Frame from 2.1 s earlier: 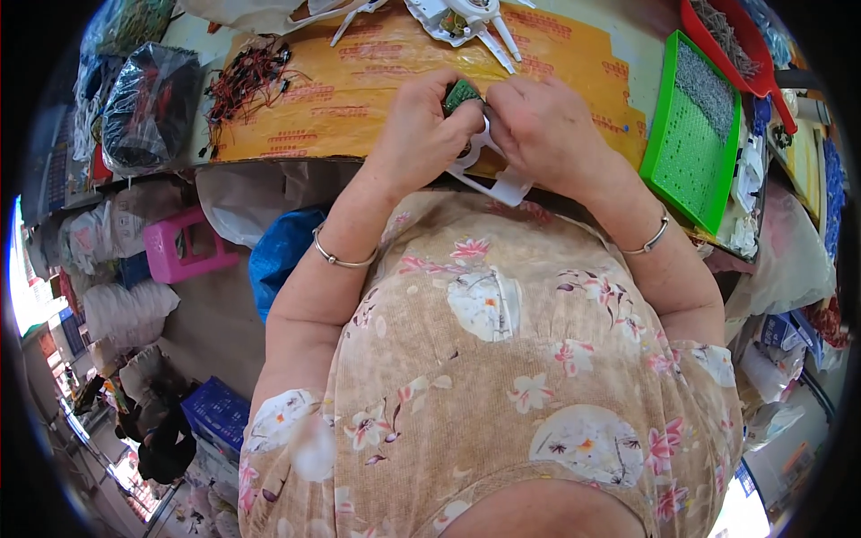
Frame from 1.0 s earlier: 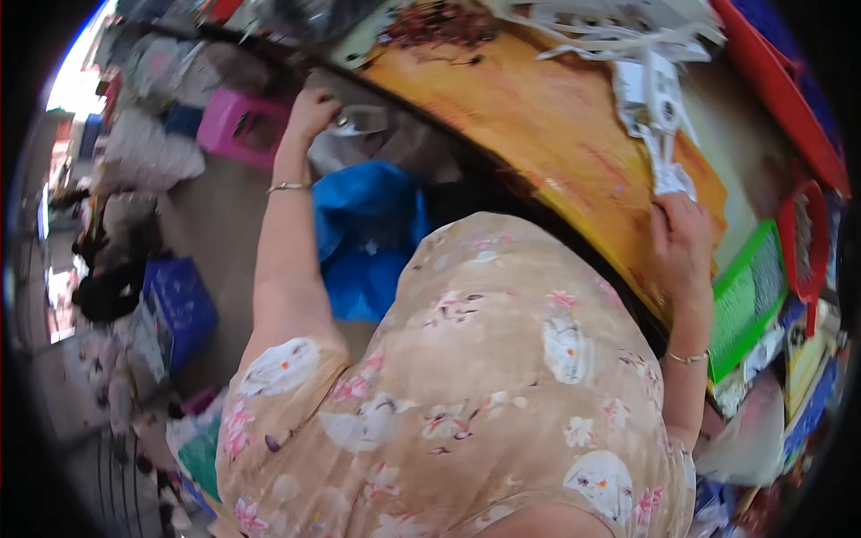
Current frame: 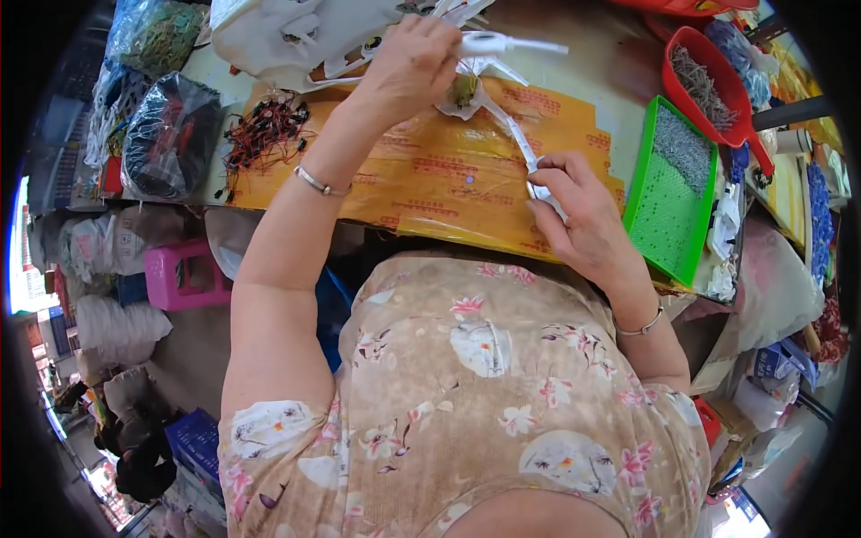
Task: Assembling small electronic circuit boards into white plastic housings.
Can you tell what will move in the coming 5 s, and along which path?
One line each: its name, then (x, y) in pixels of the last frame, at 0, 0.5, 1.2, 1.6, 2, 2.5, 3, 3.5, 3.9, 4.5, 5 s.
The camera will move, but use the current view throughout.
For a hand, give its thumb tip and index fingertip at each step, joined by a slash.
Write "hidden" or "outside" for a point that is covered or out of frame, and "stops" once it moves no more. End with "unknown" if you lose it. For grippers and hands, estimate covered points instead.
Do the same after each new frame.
white plastic back housing: (546, 194) (566, 197) (594, 202) stops
white front housing with speaker: (482, 44) (408, 102) (395, 163) (418, 231) (406, 244) (409, 240) (269, 204) hidden hidden hidden hidden
small green circuit board: (463, 90) (456, 137) (430, 164) (434, 167) (429, 165) (441, 195) (239, 198) hidden hidden hidden hidden
white plastic back housing: (460, 101) (467, 118) (441, 190) (451, 199) (459, 180) (496, 209) (543, 194) (543, 188) (534, 189) (522, 205) (523, 215)
white plastic back housing: hidden hidden hidden hidden hidden hidden (466, 56) (466, 56) (466, 56) (417, 65) (419, 75)
left hand: (447, 57)/(455, 42) (369, 93)/(388, 87) (401, 158)/(386, 128) (448, 173)/(452, 168) (449, 168)/(450, 168) (448, 194)/(455, 193) (242, 184)/(250, 171) (236, 230)/(232, 228) (445, 85)/(443, 77) (399, 88)/(408, 75) (382, 39)/(378, 12)
right hand: (542, 206)/(539, 180) (487, 144)/(480, 111) (469, 166)/(460, 156) (470, 165)/(461, 152) (469, 178)/(465, 160) (473, 189)/(473, 193) (539, 152)/(544, 164) (542, 154)/(544, 171) (541, 173)/(545, 170) (544, 170)/(548, 158) (537, 177)/(542, 173)

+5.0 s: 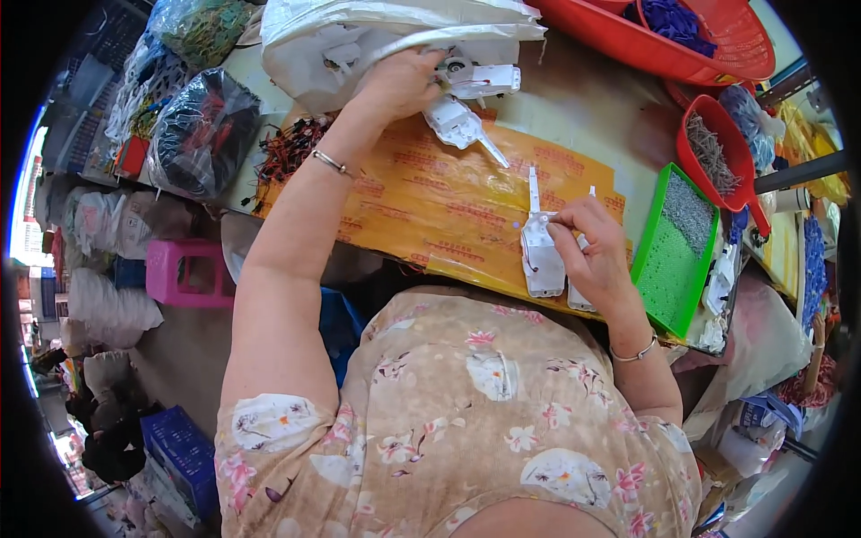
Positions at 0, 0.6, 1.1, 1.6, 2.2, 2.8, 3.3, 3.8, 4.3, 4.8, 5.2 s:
white front housing with speaker: (464, 74) (473, 244) (477, 260) (480, 255) (465, 261) (250, 231) hidden hidden hidden hidden hidden
small green circuit board: hidden hidden (484, 207) (483, 199) (475, 212) (235, 210) hidden hidden hidden hidden hidden
white plastic back housing: (491, 81) (502, 231) (512, 244) (514, 238) (505, 241) (537, 185) (542, 188) (542, 188) (539, 183) (547, 201) (551, 194)
white front housing with speaker: hidden hidden hidden hidden hidden hidden hidden (386, 102) (428, 152) (433, 212) (441, 253)
small green circuit board: hidden hidden hidden hidden hidden hidden hidden hidden (473, 120) (472, 186) (475, 244)
white plastic back housing: (453, 122) (453, 122) (453, 122) (453, 122) (453, 122) (453, 122) (453, 122) (453, 122) (453, 122) (465, 119) (485, 177)
left hand: (428, 79)/(428, 52) (491, 218)/(493, 211) (483, 208)/(498, 191) (486, 204)/(491, 193) (483, 221)/(489, 218) (232, 207)/(237, 198) (266, 231)/(262, 230) (413, 127)/(414, 105) (429, 158)/(436, 100) (455, 254)/(472, 242) (424, 263)/(449, 251)
right hand: (557, 230)/(562, 227) (553, 222)/(559, 185) (519, 218)/(505, 203) (515, 208)/(508, 200) (501, 223)/(506, 228) (518, 204)/(521, 202) (520, 214)/(524, 213) (519, 217)/(521, 215) (518, 212)/(521, 210) (542, 201)/(539, 175) (495, 247)/(474, 221)

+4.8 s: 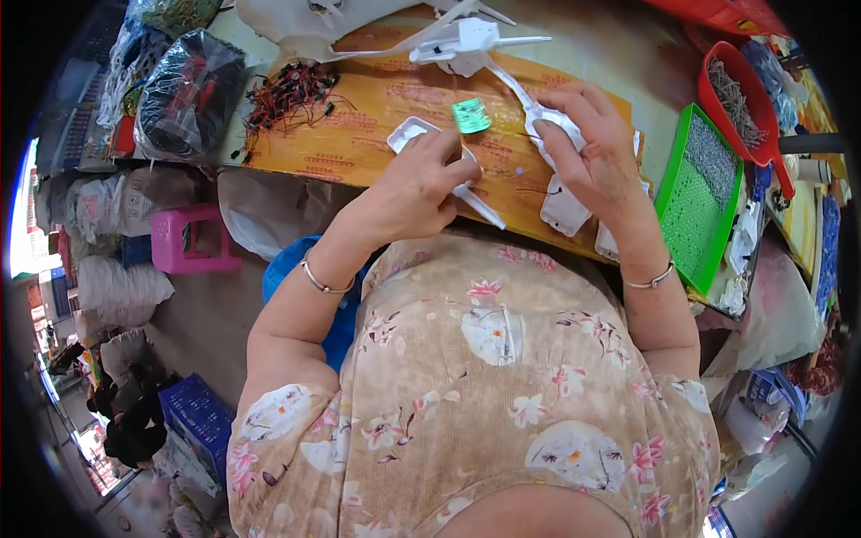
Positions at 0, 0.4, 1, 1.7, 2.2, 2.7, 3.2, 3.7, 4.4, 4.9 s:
white front housing with speaker: (428, 145) (434, 187) (445, 146) (470, 92) (466, 100) (481, 104) (484, 100) (495, 106) (252, 190) hidden
small green circuit board: (471, 116) (475, 179) (466, 163) (454, 142) (444, 137) (462, 126) (456, 124) (451, 144) (218, 200) hidden
white plastic back housing: (457, 43) (484, 104) (484, 104) hidden hidden (472, 167) (474, 172) (476, 177) (502, 164) (505, 162)
left hand: (455, 190)/(473, 176) (415, 198)/(441, 183) (447, 92)/(473, 75) (454, 152)/(441, 129) (434, 132)/(450, 131) (477, 134)/(476, 132) (459, 130)/(463, 122) (464, 141)/(471, 144) (219, 190)/(224, 192) (381, 132)/(370, 121)
right hand: (550, 130)/(546, 101) (499, 182)/(473, 152) (473, 165)/(459, 151) (490, 96)/(473, 103) (480, 146)/(474, 134) (485, 139)/(482, 130) (483, 131)/(487, 128) (492, 145)/(490, 140) (528, 145)/(529, 143) (617, 125)/(609, 106)

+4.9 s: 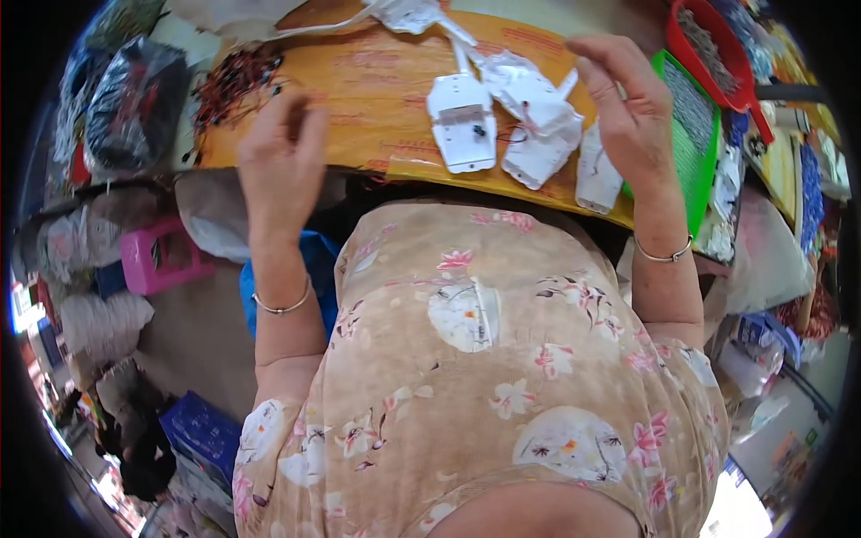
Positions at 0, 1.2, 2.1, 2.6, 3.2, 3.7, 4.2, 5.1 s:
white plastic back housing: (461, 122) (529, 130) (386, 185) (282, 321) hidden hidden hidden hidden
white plastic back housing: (408, 13) (408, 13) (408, 13) (408, 13) (408, 13) outside outside (340, 53)
white woven sack: (242, 13) (242, 13) (242, 13) (242, 13) (242, 13) (242, 13) outside outside
left hand: (323, 111)/(311, 103) (542, 123)/(518, 62) (372, 192)/(386, 127) (283, 328)/(280, 296) (321, 260)/(317, 259) outside outside outside
right hand: (583, 69)/(572, 51) (551, 109)/(537, 83) (447, 153)/(417, 116) (420, 142)/(409, 132) (453, 148)/(450, 142) (467, 132)/(465, 134) (453, 165)/(453, 162) (450, 167)/(455, 169)

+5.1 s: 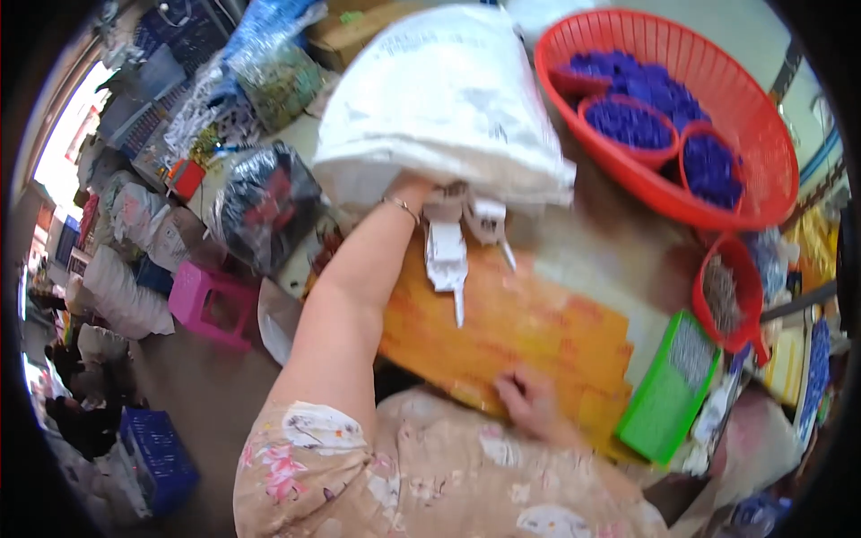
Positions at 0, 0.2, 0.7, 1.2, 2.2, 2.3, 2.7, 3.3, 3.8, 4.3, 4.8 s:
white plastic back housing: (445, 253) (477, 284) (526, 362) (539, 285) (533, 401) (533, 401) (533, 401) (551, 415) (550, 399) (552, 421) (573, 403)
white front housing with speaker: (486, 218) (513, 233) (572, 318) (609, 327) (592, 356) (583, 360) (582, 353) (596, 356) (588, 356) (580, 370) (359, 350)
small green circuit board: hidden hidden hidden (575, 288) (540, 336) (541, 337) (550, 337) (566, 340) (548, 356) (537, 382) (301, 326)
white plastic back housing: hidden hidden (497, 239) (486, 280) stops
white woven sack: (441, 108) (443, 156) (391, 212) stops
left hand: (465, 161)/(457, 131) (509, 191)/(501, 185) (516, 284)/(501, 239) (466, 290)/(478, 262) (523, 359)/(540, 326) (520, 356)/(537, 328) (540, 341)/(547, 333) (553, 353)/(557, 330) (553, 365)/(566, 357) (545, 386)/(556, 384) (309, 329)/(323, 304)
right hand: (498, 382)/(500, 384) (510, 372)/(510, 370) (561, 358)/(583, 338) (599, 351)/(601, 337) (611, 377)/(609, 355) (612, 384)/(629, 363) (560, 375)/(559, 362) (554, 372)/(550, 368) (559, 374)/(561, 372) (554, 395)/(554, 400) (604, 374)/(603, 374)

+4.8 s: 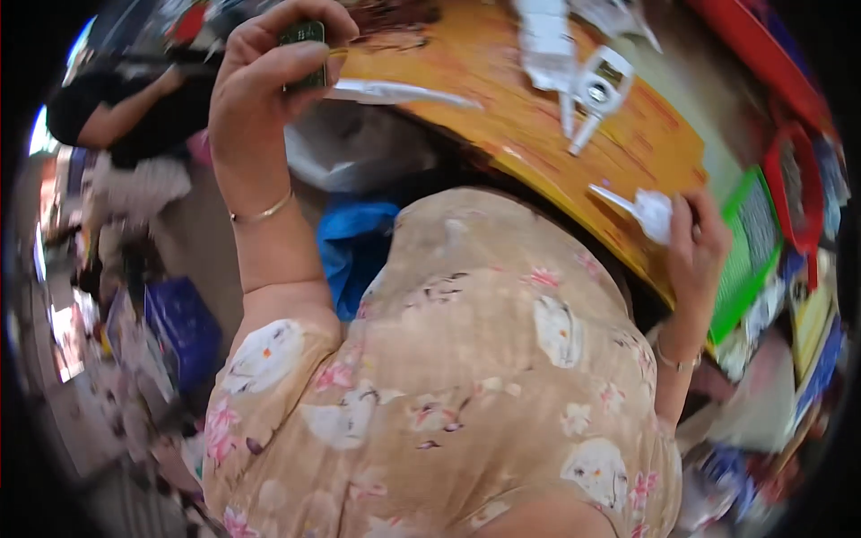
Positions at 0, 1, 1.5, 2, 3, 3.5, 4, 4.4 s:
white plastic back housing: (655, 215) (676, 184) (664, 140) (662, 190) stops
white front housing with speaker: (603, 82) (612, 85) (605, 86) (583, 91) (626, 76) (621, 98) (645, 115) (640, 118)
small green circuit board: hidden hidden hidden hidden (606, 131) (598, 90) (630, 108) (600, 111)
white plastic back housing: (548, 54) (548, 54) (550, 98) (513, 83) (558, 136) (579, 140) (595, 163) (587, 166)
left hand: (313, 50)/(337, 34) (611, 114)/(604, 90) (541, 101)/(555, 52) (511, 91)/(520, 45) (599, 131)/(614, 111) (589, 76)/(599, 101) (600, 98)/(619, 106) (611, 116)/(604, 119)
right hand: (682, 198)/(680, 200) (686, 189)/(694, 184) (641, 151)/(645, 137) (614, 114)/(606, 92) (686, 89)/(635, 81) (679, 113)/(679, 96) (612, 137)/(621, 132) (606, 151)/(608, 144)

